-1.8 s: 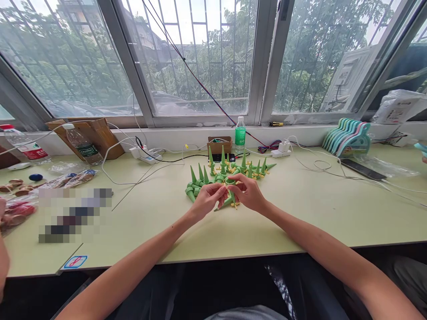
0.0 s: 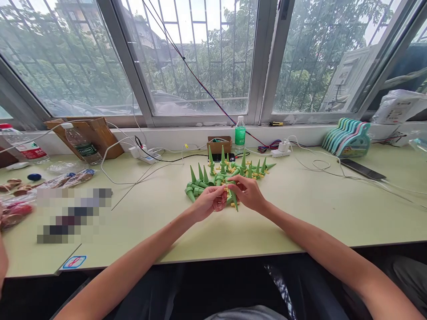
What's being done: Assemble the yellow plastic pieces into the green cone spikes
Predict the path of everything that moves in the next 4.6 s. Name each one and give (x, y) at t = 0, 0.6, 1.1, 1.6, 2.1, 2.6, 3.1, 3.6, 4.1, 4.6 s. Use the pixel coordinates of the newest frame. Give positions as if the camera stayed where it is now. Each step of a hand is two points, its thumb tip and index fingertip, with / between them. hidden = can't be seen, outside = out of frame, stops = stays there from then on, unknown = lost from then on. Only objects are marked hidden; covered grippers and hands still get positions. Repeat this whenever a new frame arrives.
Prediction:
green plastic cone spike: (234, 196) (235, 197) (235, 198) (234, 197) (234, 197) (233, 196) (231, 194) (232, 194) (228, 191) (223, 179)
left hand: (225, 186)/(224, 199) (229, 190)/(225, 201) (227, 193)/(224, 200) (228, 191)/(224, 200) (231, 188)/(227, 200) (226, 184)/(226, 196) (227, 189)/(226, 192) (229, 192)/(228, 191) (229, 189)/(223, 187) (227, 187)/(222, 176)
right hand: (229, 186)/(228, 184) (229, 182)/(230, 188) (229, 182)/(231, 189) (230, 181)/(233, 190) (230, 182)/(231, 188) (231, 180)/(228, 184) (231, 179)/(226, 181) (232, 179)/(226, 180) (231, 180)/(228, 180) (237, 175)/(234, 175)

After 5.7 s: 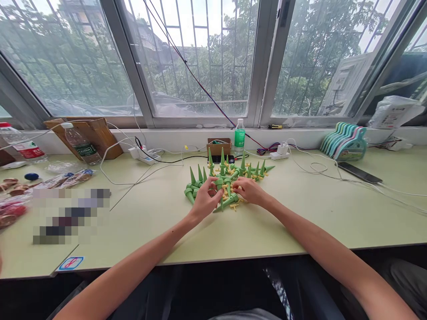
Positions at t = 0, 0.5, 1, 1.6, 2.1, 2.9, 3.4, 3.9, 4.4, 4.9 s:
green plastic cone spike: (219, 184) (221, 190) (220, 191) (220, 192) (218, 192) (218, 194) (217, 194) (218, 193) stops
left hand: (225, 189)/(221, 182) (227, 195)/(224, 187) (225, 196)/(224, 188) (225, 194)/(223, 188) (224, 189)/(222, 191) (225, 189)/(225, 194) (223, 189)/(221, 184) (223, 199)/(224, 188) (222, 197)/(223, 186) (222, 192)/(220, 182)

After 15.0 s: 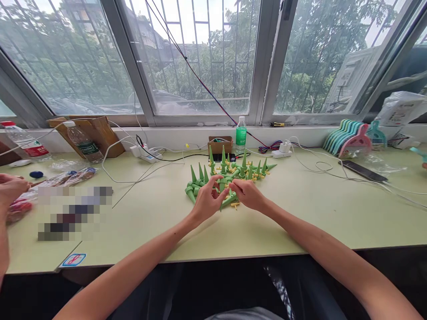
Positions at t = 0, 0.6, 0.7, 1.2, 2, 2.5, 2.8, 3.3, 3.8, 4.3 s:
right hand: (231, 184)/(240, 193) (230, 186)/(231, 189) (231, 185)/(233, 191) (229, 188)/(230, 188) (232, 185)/(235, 193) (231, 186)/(232, 190) (232, 186)/(234, 192) (232, 185)/(237, 193) (233, 180)/(236, 192) (233, 180)/(237, 189)

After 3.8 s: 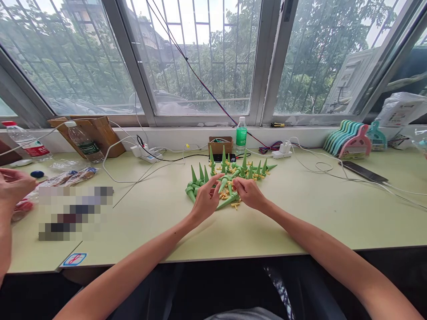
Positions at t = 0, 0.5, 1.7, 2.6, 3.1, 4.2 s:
green plastic cone spike: (223, 185) (223, 182) (235, 180) (245, 180) (238, 180) (238, 180)
green plastic cone spike: (229, 201) (229, 201) (229, 201) (232, 199) (233, 198) (238, 208)
small yellow plastic piece: (231, 181) (230, 181) (240, 175) hidden hidden hidden
left hand: (224, 185)/(226, 176) (226, 186)/(227, 183) (228, 191)/(225, 188) (232, 203)/(231, 198) (230, 202)/(231, 197) (236, 214)/(242, 203)
right hand: (234, 181)/(237, 192) (233, 181)/(237, 190) (241, 177)/(241, 179) (249, 169)/(253, 177) (251, 169)/(249, 168) (246, 171)/(248, 176)

